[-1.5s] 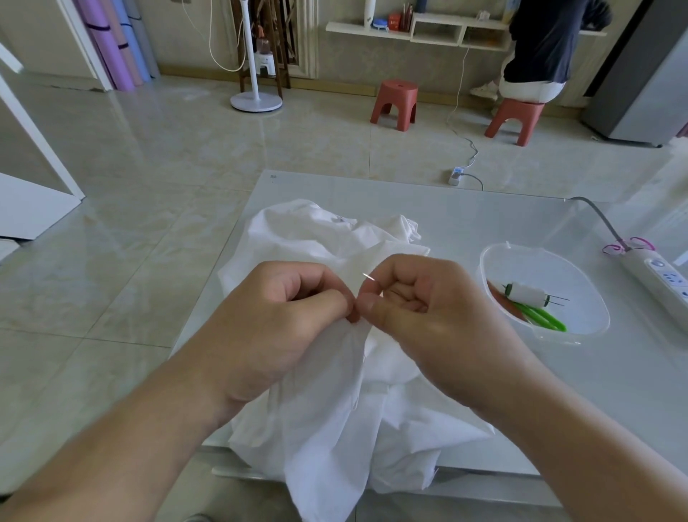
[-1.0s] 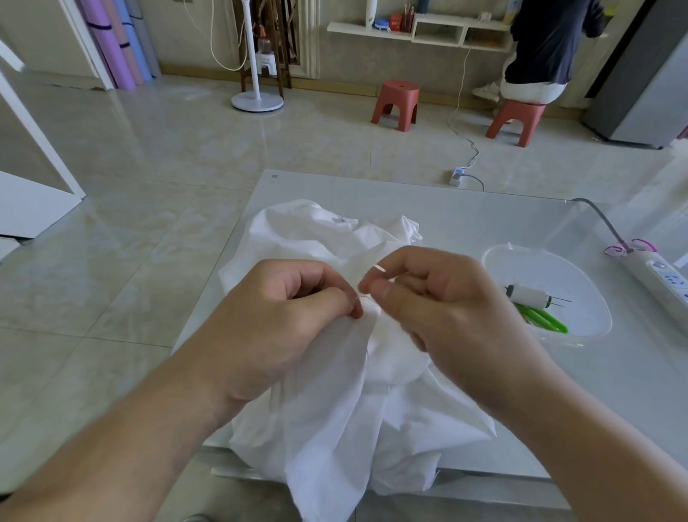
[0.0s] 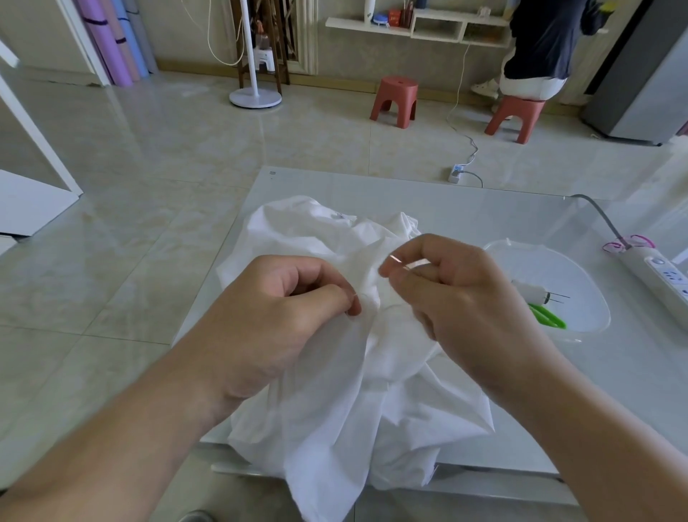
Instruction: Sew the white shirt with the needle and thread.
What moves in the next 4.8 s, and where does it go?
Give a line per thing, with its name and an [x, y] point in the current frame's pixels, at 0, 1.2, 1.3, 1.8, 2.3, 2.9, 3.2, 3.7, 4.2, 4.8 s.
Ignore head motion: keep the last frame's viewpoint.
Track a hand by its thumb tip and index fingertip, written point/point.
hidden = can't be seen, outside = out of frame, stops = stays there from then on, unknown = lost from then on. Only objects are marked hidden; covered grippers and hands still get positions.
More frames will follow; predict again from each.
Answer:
sewing needle with thread: [397, 259] [445, 243] [420, 256] [418, 263] [419, 265] [425, 255] [390, 257] [367, 287] stops
left hand: [352, 296]/[365, 315] [354, 297]/[355, 274] [360, 302]/[358, 276] [364, 308]/[360, 294] [345, 275]/[344, 291] [339, 276]/[349, 274] [339, 276]/[355, 271] [339, 275]/[361, 274] [340, 277]/[362, 279] [350, 274]/[360, 282]
right hand: [397, 272]/[393, 285] [412, 255]/[383, 273] [392, 266]/[362, 279] [387, 275]/[388, 299] [394, 281]/[401, 291] [431, 299]/[432, 324] [407, 279]/[427, 309] [380, 289]/[390, 317] [389, 290]/[396, 315] [390, 290]/[400, 312]

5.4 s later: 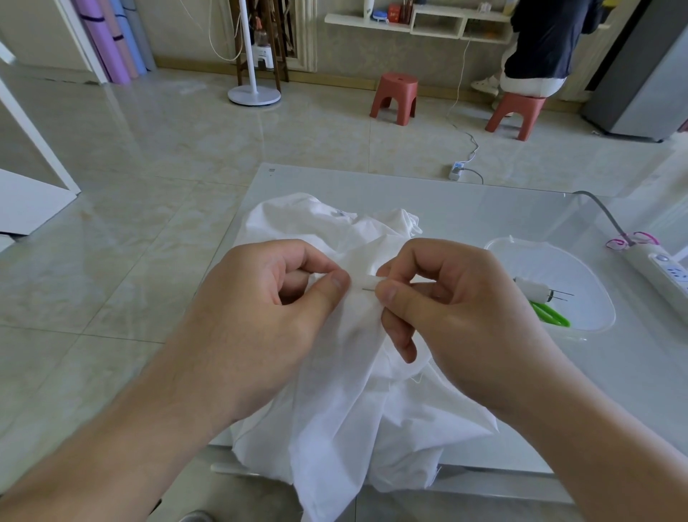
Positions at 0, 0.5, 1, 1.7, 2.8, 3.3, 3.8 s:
sewing needle with thread: [369, 290] [373, 288] [361, 295] [359, 283] [358, 283] [451, 198] [394, 246]
left hand: [349, 273]/[354, 291] [371, 281]/[359, 281] [364, 301]/[368, 300] [355, 281]/[363, 292] [375, 295]/[376, 308] [356, 290]/[371, 272] [332, 294]/[379, 302]
right hand: [387, 286]/[402, 308] [385, 294]/[397, 311] [371, 305]/[382, 322] [375, 297]/[369, 301] [365, 296]/[365, 294] [444, 237]/[440, 241] [420, 258]/[411, 273]

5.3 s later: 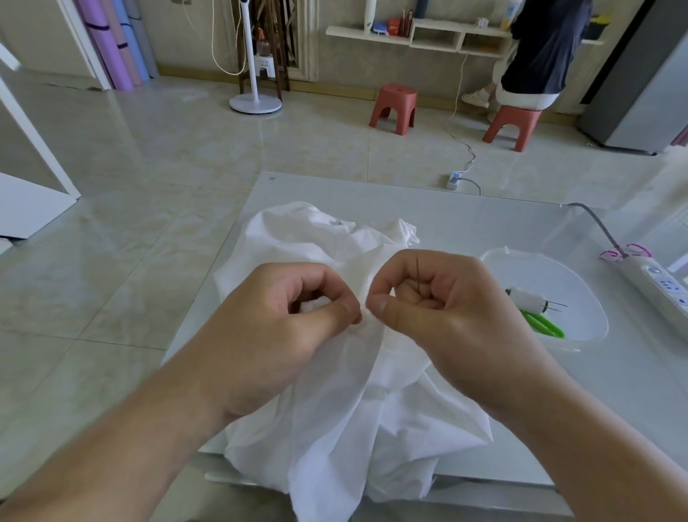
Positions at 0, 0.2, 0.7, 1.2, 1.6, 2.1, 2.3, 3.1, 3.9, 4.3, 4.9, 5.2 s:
sewing needle with thread: [417, 271] [439, 263] [450, 267] [448, 264] [451, 272] [455, 282] [444, 274] [456, 270] [411, 282] [413, 282] [392, 260] [370, 287]
left hand: [360, 304]/[367, 317] [357, 295]/[357, 318] [361, 298]/[358, 315] [357, 296]/[356, 315] [362, 298]/[362, 319] [349, 298]/[356, 312] [354, 295]/[356, 312] [342, 295]/[345, 271] [349, 304]/[354, 295] [347, 292]/[353, 301] [349, 285]/[359, 276] [348, 286]/[364, 280]
right hand: [377, 304]/[383, 316] [399, 286]/[402, 301] [420, 278]/[422, 292] [419, 284]/[423, 302] [372, 299]/[381, 316] [439, 291]/[431, 304] [443, 298]/[435, 313] [433, 281]/[428, 269] [379, 300]/[383, 317] [378, 295]/[386, 319] [401, 279]/[412, 294] [388, 302]/[403, 315]

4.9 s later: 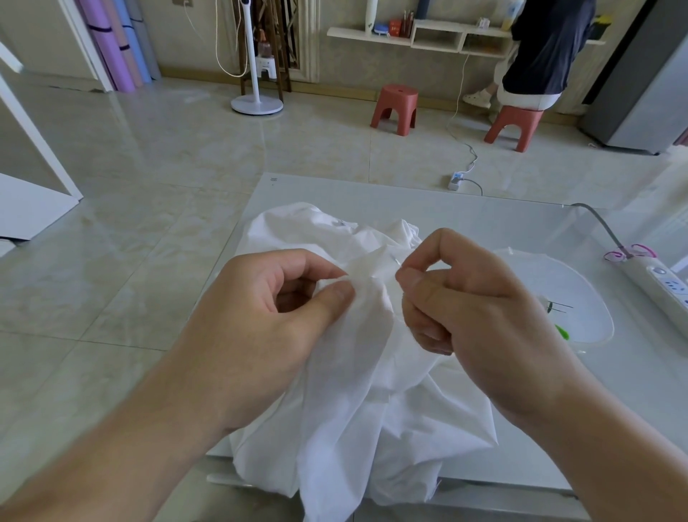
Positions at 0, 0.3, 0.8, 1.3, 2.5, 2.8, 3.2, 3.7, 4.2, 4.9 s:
sewing needle with thread: [397, 262] [375, 289] [398, 261] [402, 253] [373, 291] [372, 293] [373, 297] stops
left hand: [354, 287]/[364, 278] [353, 287]/[368, 281] [351, 284]/[370, 280] [359, 281]/[372, 285] [354, 285]/[376, 285] [352, 287]/[375, 286] [360, 286]/[376, 286] [368, 289]/[373, 289] [358, 292]/[366, 296] [355, 292]/[361, 296]
right hand: [405, 280]/[417, 295] [393, 303]/[408, 317] [411, 283]/[408, 293] [379, 298]/[387, 315] [392, 297]/[397, 319] [393, 301]/[403, 321] [394, 303]/[404, 318] [397, 303]/[403, 316] [392, 299]/[399, 316] [384, 302]/[402, 319]

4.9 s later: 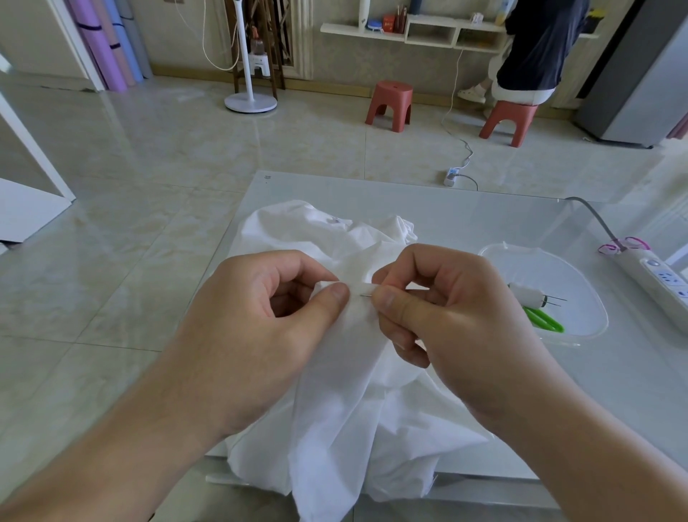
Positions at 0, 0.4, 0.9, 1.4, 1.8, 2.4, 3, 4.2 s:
sewing needle with thread: [365, 296] [367, 294] [361, 296] [353, 280] [346, 281] [341, 285] [437, 215] hidden
left hand: [347, 289]/[353, 293] [346, 291]/[353, 295] [354, 297]/[363, 299] [343, 283]/[349, 288] [362, 288]/[354, 293] [348, 291]/[359, 301] [351, 304]/[350, 318] [353, 307]/[348, 319]
right hand: [377, 298]/[395, 315] [371, 307]/[388, 313] [365, 306]/[384, 318] [380, 299]/[373, 295] [373, 300]/[372, 302] [371, 293]/[365, 298] [418, 254]/[418, 258] [394, 296]/[401, 309]

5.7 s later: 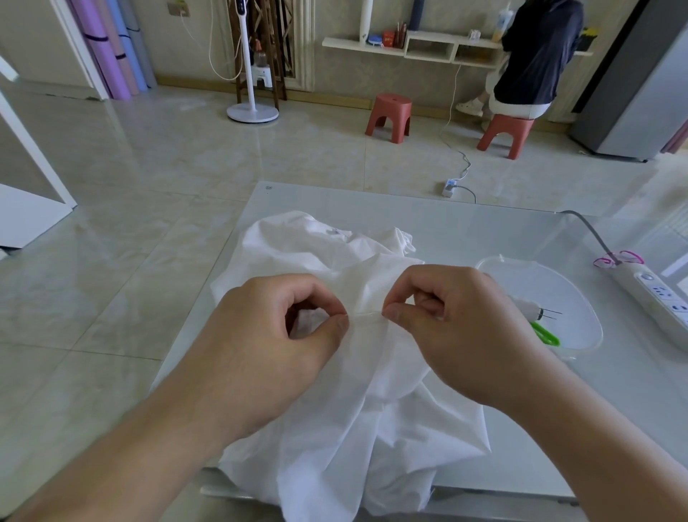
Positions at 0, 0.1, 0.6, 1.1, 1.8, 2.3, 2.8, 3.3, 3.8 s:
sewing needle with thread: hidden hidden [428, 280] [436, 284] [451, 283] [434, 279] [408, 299] [377, 274] [355, 290]
left hand: [350, 319]/[353, 323] [346, 317]/[349, 319] [334, 311]/[332, 320] [329, 310]/[330, 321] [333, 313]/[336, 319] [332, 298]/[331, 271] [340, 301]/[341, 297] [330, 283]/[333, 290] [337, 288]/[335, 287]
right hand: [391, 307]/[399, 324] [395, 307]/[403, 325] [438, 304]/[434, 319] [421, 299]/[408, 293] [437, 300]/[432, 309] [419, 304]/[404, 283] [370, 302]/[380, 321] [394, 291]/[391, 308] [370, 296]/[382, 325]

